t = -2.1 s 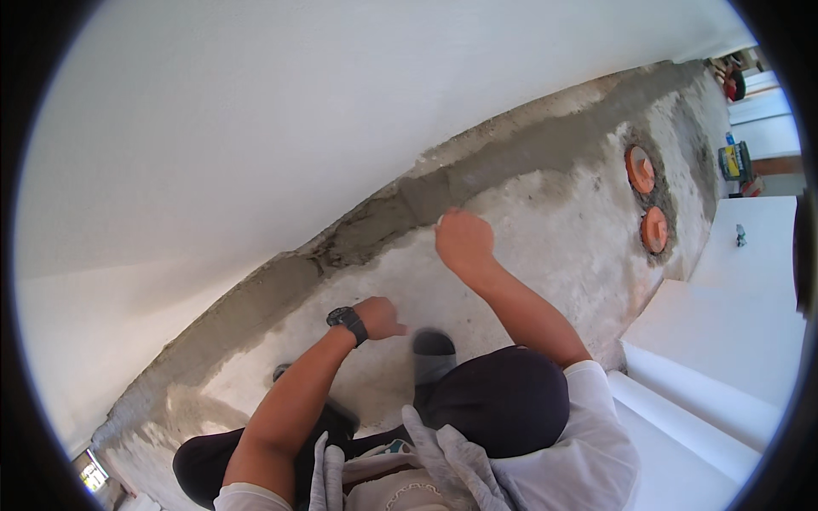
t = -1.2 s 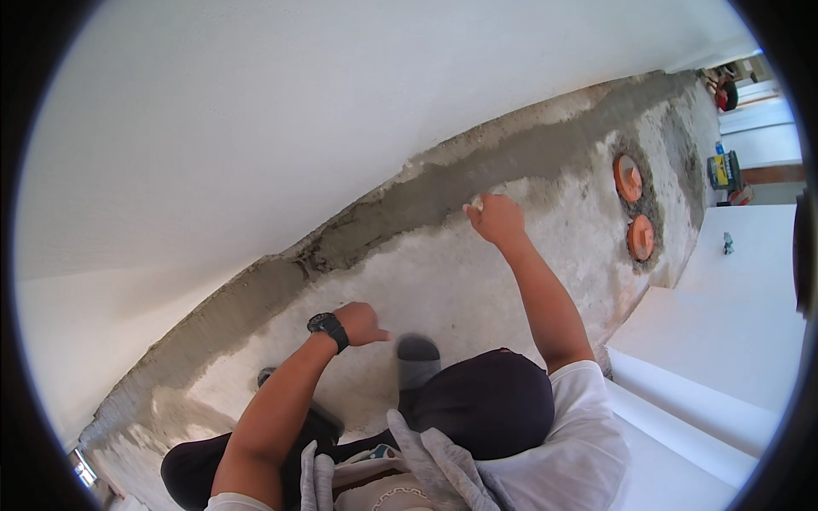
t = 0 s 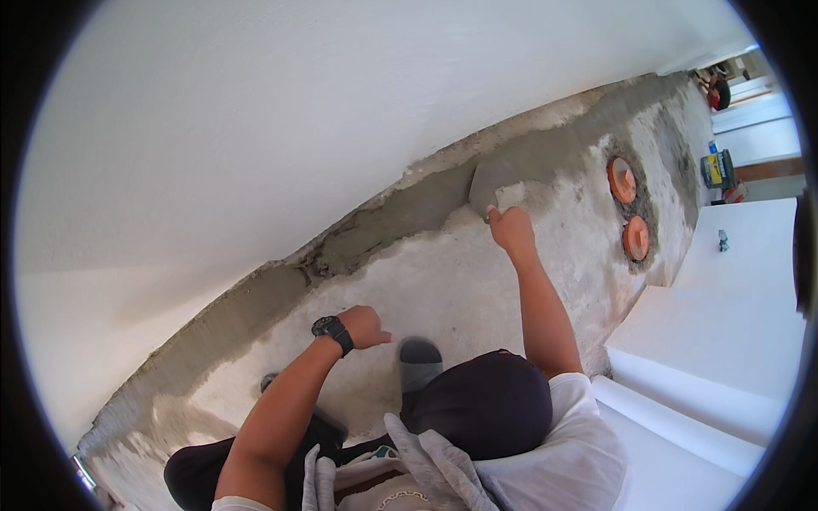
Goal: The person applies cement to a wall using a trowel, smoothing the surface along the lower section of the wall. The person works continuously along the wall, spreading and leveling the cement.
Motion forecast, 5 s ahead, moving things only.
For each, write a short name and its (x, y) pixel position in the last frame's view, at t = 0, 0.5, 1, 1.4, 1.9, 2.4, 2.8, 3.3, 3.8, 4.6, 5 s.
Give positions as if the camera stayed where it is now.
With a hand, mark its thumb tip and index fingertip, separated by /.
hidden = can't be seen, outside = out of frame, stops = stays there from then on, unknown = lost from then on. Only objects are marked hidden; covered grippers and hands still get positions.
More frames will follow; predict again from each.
metal trowel with pale handle: (483, 193) (440, 202) (442, 220) (454, 210) (485, 249) (475, 252) (474, 209) (425, 249) (515, 197) (419, 262) (418, 238)
left hand: (393, 338)/(370, 340) (392, 338)/(371, 339) (396, 336)/(374, 339) (398, 337)/(377, 339) (393, 328)/(373, 330) (392, 325)/(369, 324) (396, 323)/(373, 323) (382, 324)/(361, 324) (384, 327)/(364, 329) (375, 327)/(357, 330) (372, 336)/(353, 339)
right hand: (488, 207)/(501, 222) (450, 215)/(465, 226) (461, 238)/(480, 243) (470, 226)/(488, 231) (498, 267)/(516, 272) (492, 263)/(512, 270) (484, 223)/(502, 233) (443, 269)/(464, 274) (503, 231)/(520, 230) (417, 302)/(433, 301) (414, 281)/(427, 270)

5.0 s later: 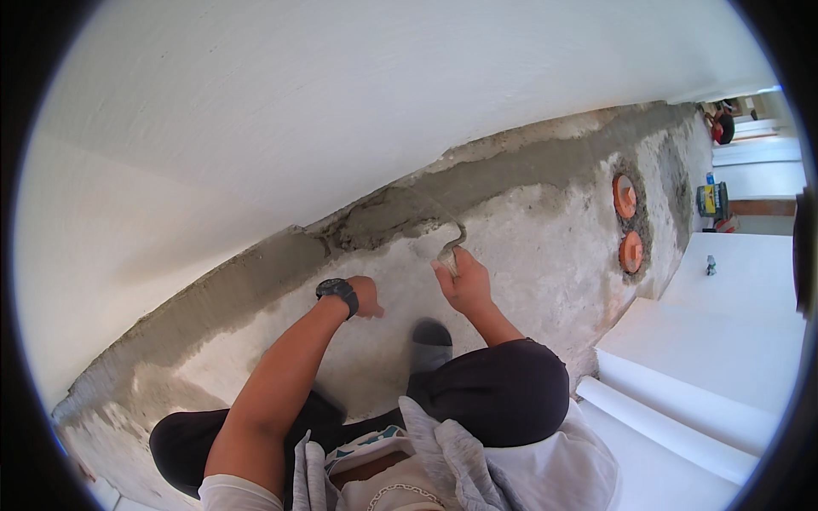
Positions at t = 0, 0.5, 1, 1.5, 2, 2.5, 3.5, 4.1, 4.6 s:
metal trowel with pale handle: (444, 222) (441, 242) (434, 220) (462, 232) (472, 235) (437, 204) (503, 180) (486, 203) (535, 189)
left hand: (383, 315)/(364, 317) (388, 317)/(367, 319) (392, 323)/(371, 322) (394, 325)/(373, 326) (395, 324)/(375, 326) (394, 324)/(372, 326) (404, 293)/(378, 297) stops
right hand: (436, 263)/(448, 255) (458, 274)/(465, 260) (453, 244)/(467, 241) (481, 252)/(497, 253) (490, 257)/(506, 256) (449, 227)/(465, 229) (514, 194)/(526, 202) (497, 222)/(511, 222) (546, 203)/(557, 209)

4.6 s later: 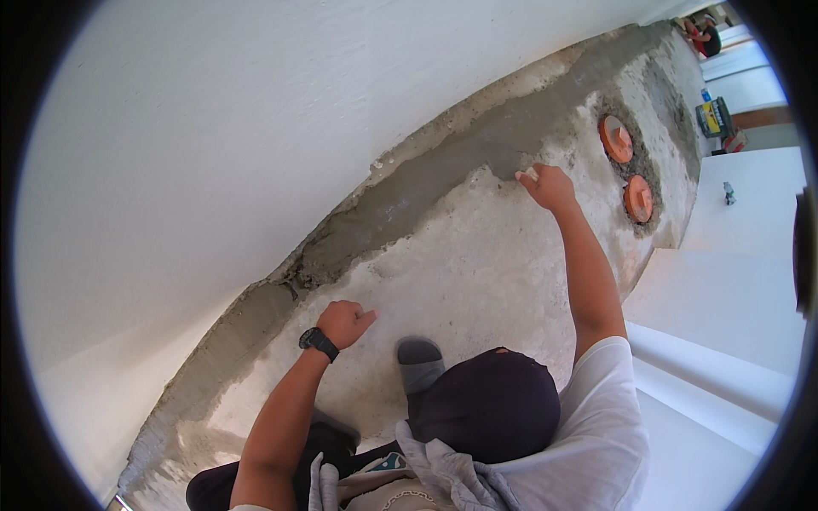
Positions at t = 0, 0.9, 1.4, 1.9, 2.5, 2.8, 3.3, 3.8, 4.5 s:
metal trowel with pale handle: (504, 162) (444, 192) (457, 208) (453, 200) (521, 160) (519, 169) (472, 205) (419, 252) (397, 238)
left hand: (377, 315)/(355, 324) (382, 318)/(359, 324) (383, 315)/(360, 321) (377, 317)/(357, 321) (367, 315)/(348, 321) (362, 317)/(345, 324) (366, 311)/(348, 320) (367, 314)/(349, 322) (370, 353)/(351, 354)
right hand: (519, 175)/(536, 177) (462, 208)/(482, 206) (475, 227)/(496, 230) (464, 218)/(484, 224) (519, 190)/(534, 190) (509, 203)/(521, 203) (467, 251)/(482, 246) (420, 301)/(436, 292) (405, 276)/(416, 257)

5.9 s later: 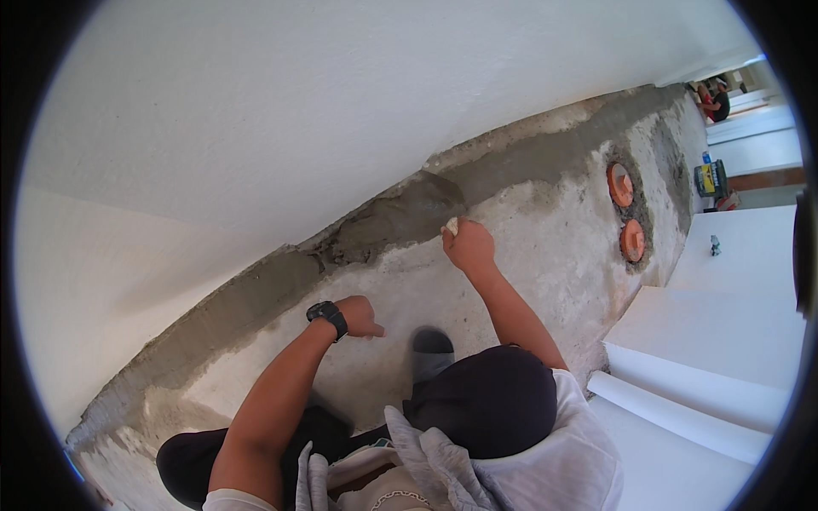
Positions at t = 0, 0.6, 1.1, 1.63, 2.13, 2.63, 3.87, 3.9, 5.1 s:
metal trowel with pale handle: (447, 195) (410, 222) (379, 238) (385, 240) (383, 240) (435, 220) (488, 192) (490, 191) (536, 181)
left hand: (385, 335)/(362, 336) (385, 336)/(363, 336) (384, 337)/(363, 339) (387, 341)/(365, 343) (385, 343)/(363, 353) (390, 338)/(369, 349) (398, 343)/(374, 349) stops
right hand: (445, 229)/(459, 232) (418, 255)/(431, 249) (403, 271)/(412, 257) (414, 266)/(417, 251) (408, 265)/(413, 256) (458, 247)/(469, 239) (502, 206)/(515, 214) (505, 205)/(517, 214) (543, 194)/(549, 209)

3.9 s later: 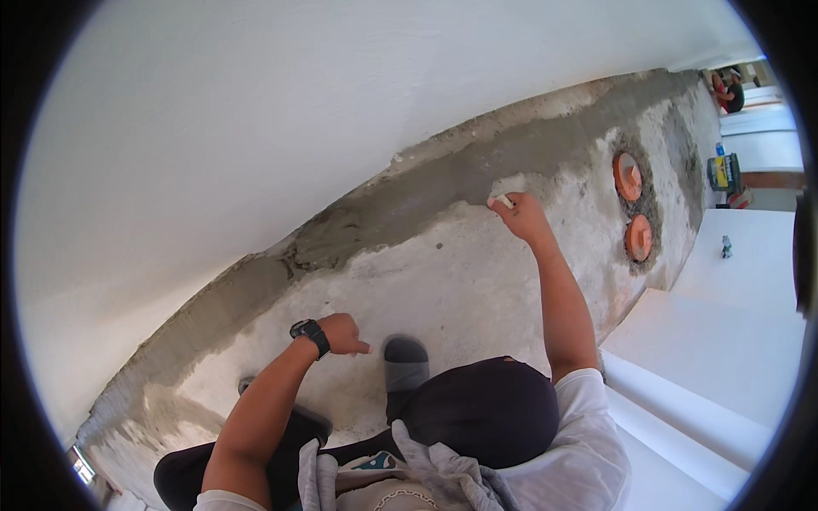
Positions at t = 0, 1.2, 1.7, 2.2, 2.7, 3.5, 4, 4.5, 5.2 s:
metal trowel with pale handle: (474, 185) (531, 172) (496, 174) (454, 194) (404, 227) (497, 169) (432, 195) (376, 226) (348, 247)
right hand: (490, 202)/(506, 210) (537, 188)/(545, 203) (505, 188)/(522, 202) (467, 218)/(487, 224) (419, 254)/(439, 259) (501, 185)/(516, 199) (446, 214)/(467, 225) (386, 248)/(410, 255) (368, 264)/(392, 263)

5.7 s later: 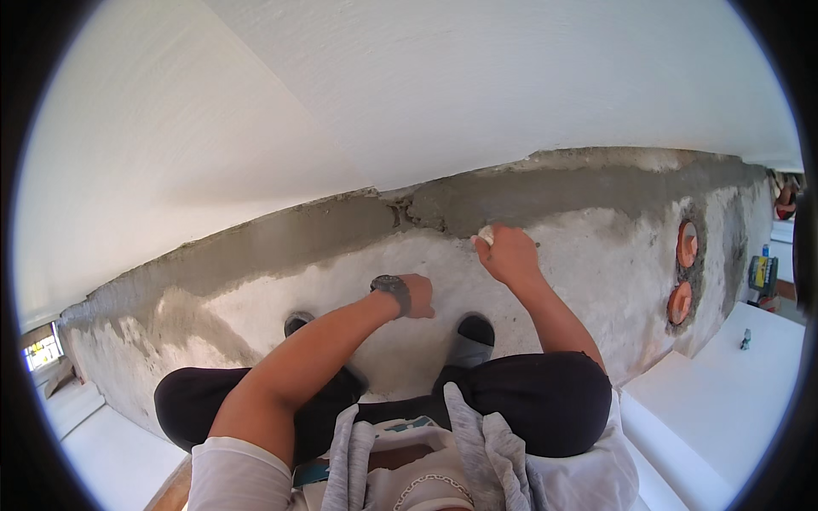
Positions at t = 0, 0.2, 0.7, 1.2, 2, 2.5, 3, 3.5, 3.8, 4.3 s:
metal trowel with pale handle: (461, 220) (465, 213) (449, 212) (434, 213) (432, 212) (461, 219) (441, 224) (489, 244) (506, 215) (490, 201)
left hand: (428, 313)/(413, 308) (391, 294)/(378, 283) (283, 304)/(272, 279) (299, 281)/(287, 257) (301, 294)/(287, 273) (301, 294)/(289, 270) (311, 290)/(298, 265) (306, 290)/(297, 264) (306, 290)/(296, 264) (309, 307)/(302, 277)
right hand: (473, 243)/(490, 243) (487, 237)/(498, 226) (472, 226)/(481, 214) (464, 230)/(469, 216) (463, 224)/(465, 219) (477, 240)/(478, 227) (466, 247)/(472, 234) (522, 255)/(534, 244) (526, 224)/(539, 211) (507, 212)/(517, 201)

